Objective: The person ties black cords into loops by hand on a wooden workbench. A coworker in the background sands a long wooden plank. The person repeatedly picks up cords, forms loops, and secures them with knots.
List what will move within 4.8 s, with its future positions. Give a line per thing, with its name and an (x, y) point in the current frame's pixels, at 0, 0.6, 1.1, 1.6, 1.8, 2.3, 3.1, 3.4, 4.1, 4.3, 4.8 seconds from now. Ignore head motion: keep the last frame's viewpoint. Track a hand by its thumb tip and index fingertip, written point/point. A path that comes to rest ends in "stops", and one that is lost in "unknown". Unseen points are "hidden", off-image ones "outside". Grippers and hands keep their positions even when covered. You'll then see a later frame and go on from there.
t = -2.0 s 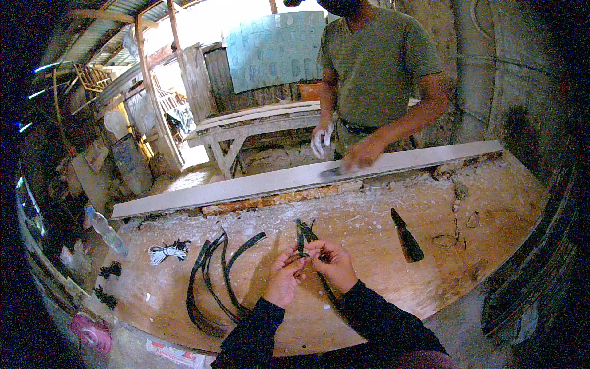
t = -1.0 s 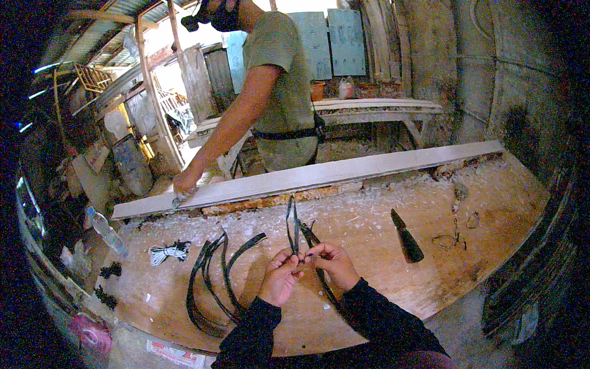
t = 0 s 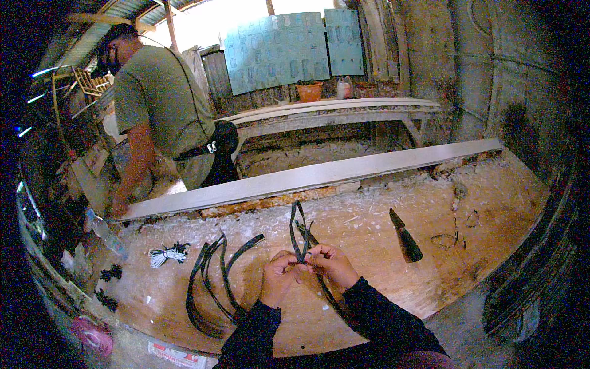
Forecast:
black cord loop: (299, 232) (292, 244) (292, 227) (312, 237) (314, 238) (321, 240) (303, 262) (303, 264) (300, 258) (304, 260) (306, 258)
left hand: (304, 265)/(304, 262) (307, 269)/(307, 266) (299, 263)/(288, 259) (293, 266)/(289, 263) (294, 265)/(292, 261) (295, 263)/(289, 260) (301, 267)/(284, 258) (301, 268)/(293, 263) (298, 262)/(288, 258) (299, 264)/(295, 260) (301, 265)/(299, 262)
right hand: (310, 257)/(308, 257) (309, 260)/(307, 260) (305, 257)/(309, 259) (309, 274)/(303, 267) (307, 273)/(299, 266) (304, 268)/(302, 261) (306, 258)/(310, 258) (307, 260)/(309, 260) (307, 260)/(305, 257) (310, 257)/(307, 257) (311, 257)/(310, 260)

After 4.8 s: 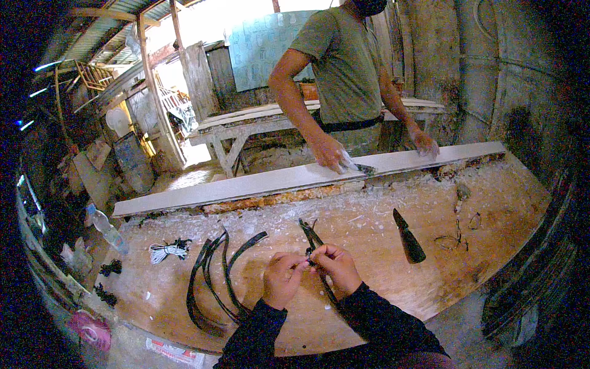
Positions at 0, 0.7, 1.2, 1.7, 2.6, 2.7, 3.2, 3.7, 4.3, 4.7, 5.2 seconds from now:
left hand: (304, 264)/(302, 261) (308, 265)/(302, 261) (303, 261)/(297, 256) (300, 260)/(292, 247) (303, 261)/(292, 252) (303, 262)/(291, 253) (301, 259)/(301, 257) (301, 260)/(302, 255) (305, 263)/(305, 257) (305, 263)/(304, 258) (303, 265)/(302, 261)

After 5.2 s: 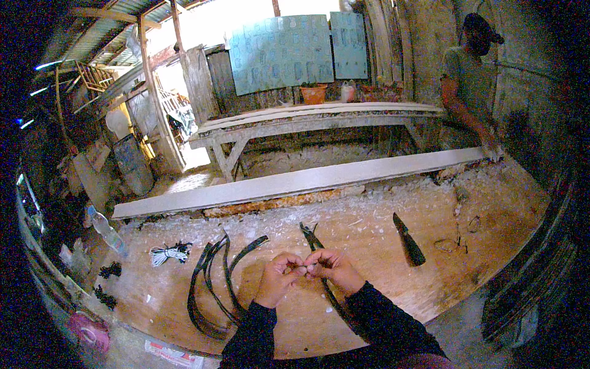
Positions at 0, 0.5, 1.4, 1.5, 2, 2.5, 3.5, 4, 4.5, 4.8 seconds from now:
black cord loop: (304, 267) (307, 264) (307, 264) (308, 262) (299, 262) (298, 266) (319, 258) (302, 253) (298, 257) (300, 257)
left hand: (305, 269)/(303, 265) (300, 266)/(299, 264) (295, 260)/(293, 258) (295, 260)/(294, 258) (302, 265)/(304, 261) (296, 261)/(296, 261) (317, 269)/(310, 247) (283, 257)/(280, 247) (284, 257)/(277, 246) (289, 259)/(280, 245)
right hand: (309, 268)/(306, 264) (306, 272)/(303, 262) (309, 270)/(307, 256) (308, 267)/(309, 251) (306, 269)/(310, 267) (304, 270)/(311, 272) (318, 254)/(321, 256) (325, 249)/(317, 243) (319, 264)/(314, 252) (318, 260)/(320, 249)

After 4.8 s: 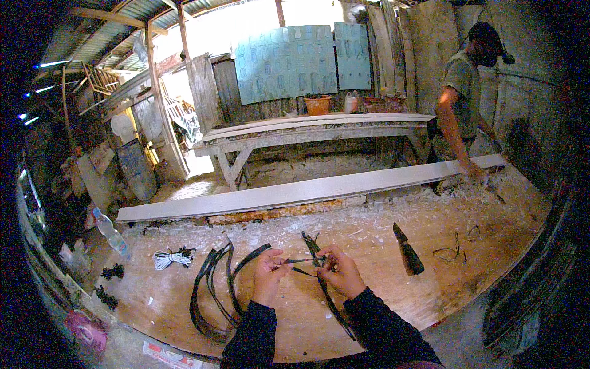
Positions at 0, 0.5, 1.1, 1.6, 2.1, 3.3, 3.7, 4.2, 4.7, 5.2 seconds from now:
black cord loop: (301, 265) (320, 268) (290, 277) (309, 269) (321, 267) (331, 275) (300, 264) (297, 273) (329, 275) (300, 262)
left hand: (290, 266)/(282, 253) (314, 282)/(308, 272) (275, 263)/(272, 260) (305, 276)/(295, 254) (311, 281)/(304, 275) (319, 296)/(313, 277) (285, 264)/(278, 264) (283, 264)/(283, 262) (323, 295)/(320, 295) (285, 262)/(283, 264)
right hand: (318, 267)/(320, 257) (333, 249)/(332, 245) (305, 293)/(302, 293) (318, 268)/(324, 268) (336, 251)/(336, 246) (342, 253)/(343, 250) (323, 263)/(324, 261) (311, 284)/(312, 284) (339, 251)/(342, 247) (322, 265)/(325, 265)

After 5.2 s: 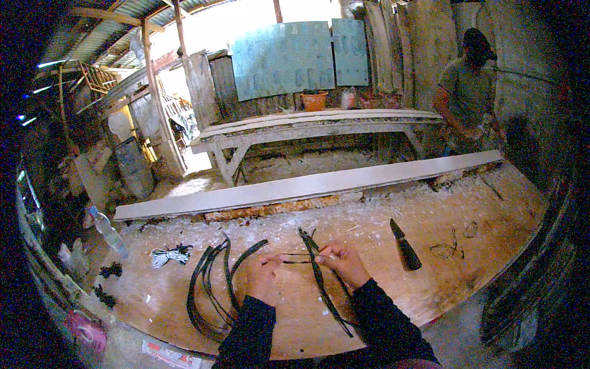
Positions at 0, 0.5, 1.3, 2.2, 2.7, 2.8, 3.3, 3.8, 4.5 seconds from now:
black cord loop: (297, 258) (296, 265) (285, 272) (319, 267) (321, 264) (314, 259) (288, 270) (292, 271) (325, 268)
left hand: (281, 258)/(280, 261) (280, 256)/(285, 256) (272, 254)/(269, 254) (312, 281)/(315, 279) (315, 278)/(308, 282) (305, 272)/(302, 274) (271, 254)/(269, 256) (279, 260)/(281, 259) (321, 284)/(326, 287)
right hand: (319, 262)/(322, 261) (314, 264)/(316, 266) (302, 292)/(298, 289) (323, 258)/(329, 257) (328, 249)/(329, 247) (329, 248)/(332, 247) (306, 282)/(304, 282) (305, 287)/(307, 284) (328, 253)/(329, 246)

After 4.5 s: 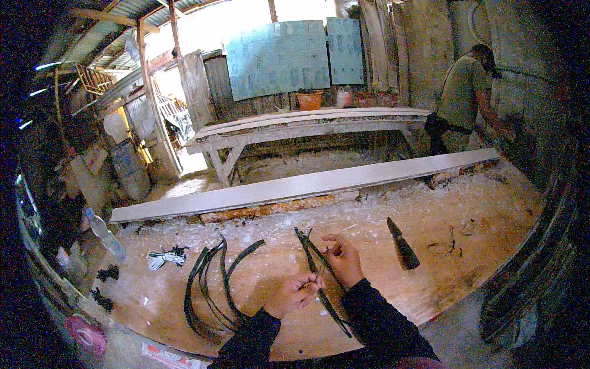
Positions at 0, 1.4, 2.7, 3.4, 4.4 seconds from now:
black cord loop: (322, 268) (283, 273) (319, 261) (282, 271) (290, 272)
left hand: (318, 284)/(323, 287) (271, 259)/(267, 261) (304, 274)/(308, 278) (264, 253)/(268, 257) (271, 260)/(269, 248)
right hand: (324, 253)/(325, 246) (298, 284)/(293, 286) (329, 248)/(331, 244) (295, 289)/(300, 289) (332, 275)/(338, 270)

